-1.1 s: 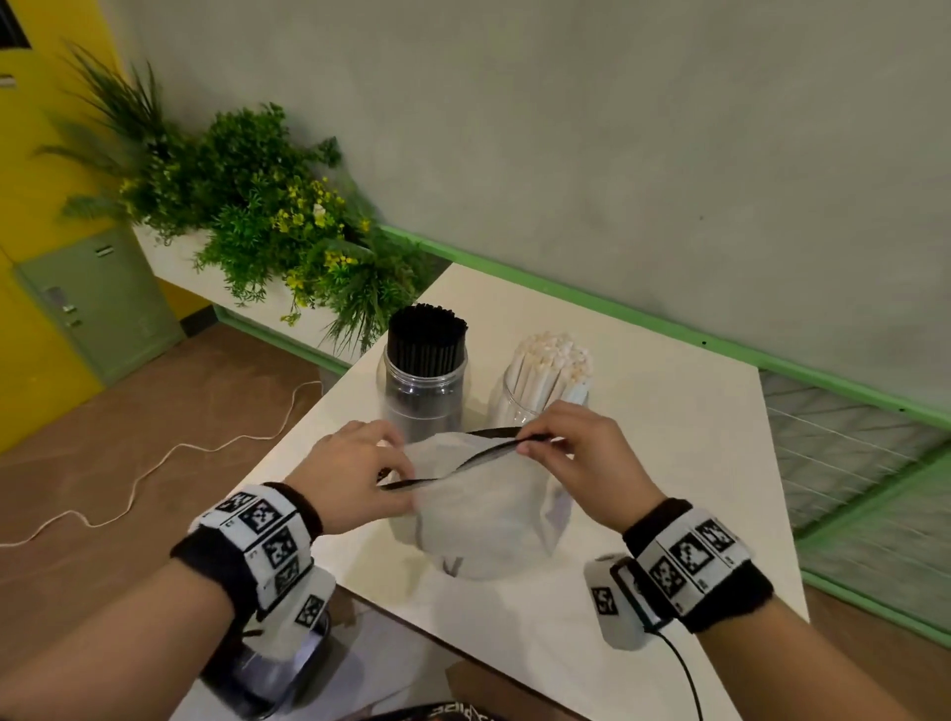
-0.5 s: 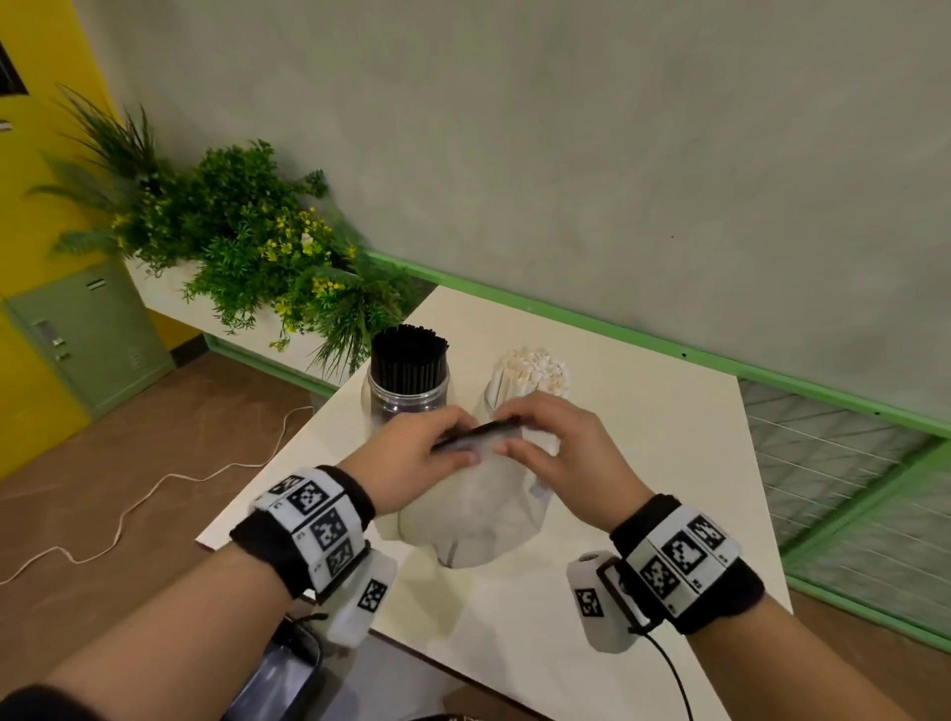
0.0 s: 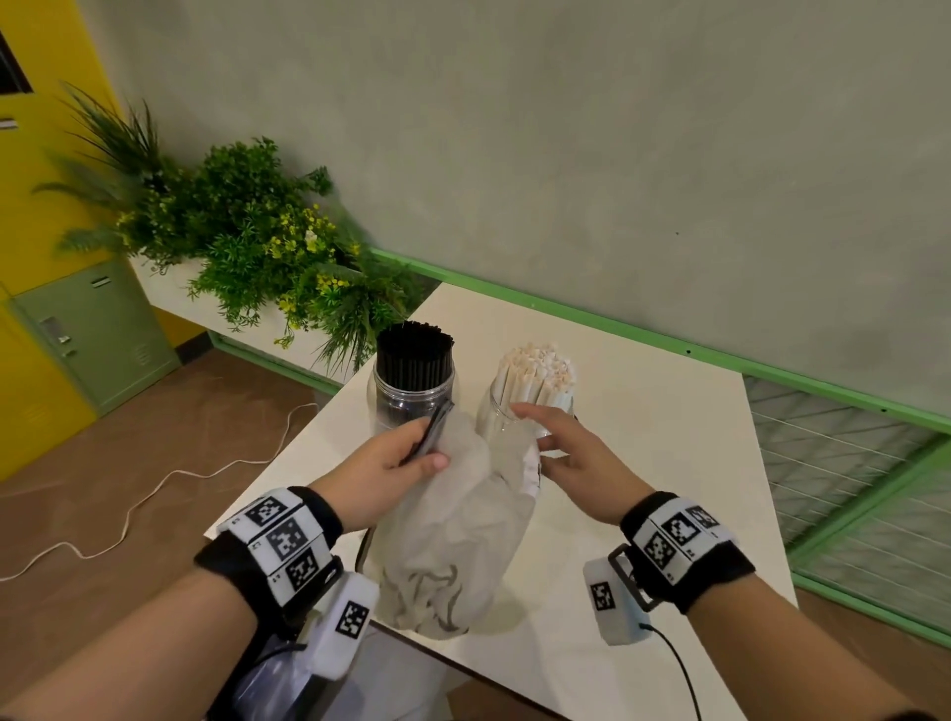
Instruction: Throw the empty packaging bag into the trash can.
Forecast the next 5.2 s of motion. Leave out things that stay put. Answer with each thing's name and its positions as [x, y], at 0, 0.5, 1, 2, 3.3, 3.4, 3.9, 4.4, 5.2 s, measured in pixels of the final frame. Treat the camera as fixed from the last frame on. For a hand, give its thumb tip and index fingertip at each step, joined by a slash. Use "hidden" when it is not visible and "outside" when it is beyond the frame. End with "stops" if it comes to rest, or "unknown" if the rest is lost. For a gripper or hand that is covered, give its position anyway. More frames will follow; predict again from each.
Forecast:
translucent white zip bag: [458, 520] [460, 501] [453, 539] [481, 558] [455, 558] [459, 562] [453, 578] [469, 540] [481, 563]
left hand: [445, 453]/[460, 432] [340, 440]/[338, 451] [358, 509]/[338, 510] [353, 644]/[331, 641] [339, 560]/[334, 584] [340, 559]/[334, 581] [329, 605]/[349, 539] [453, 511]/[445, 514] [491, 549]/[463, 487]
right hand: [535, 458]/[506, 415] [637, 444]/[628, 459] [483, 631]/[529, 566] [443, 636]/[446, 555] [561, 601]/[571, 560] [567, 586]/[571, 567] [526, 639]/[503, 565] [494, 510]/[467, 504] [493, 567]/[500, 546]

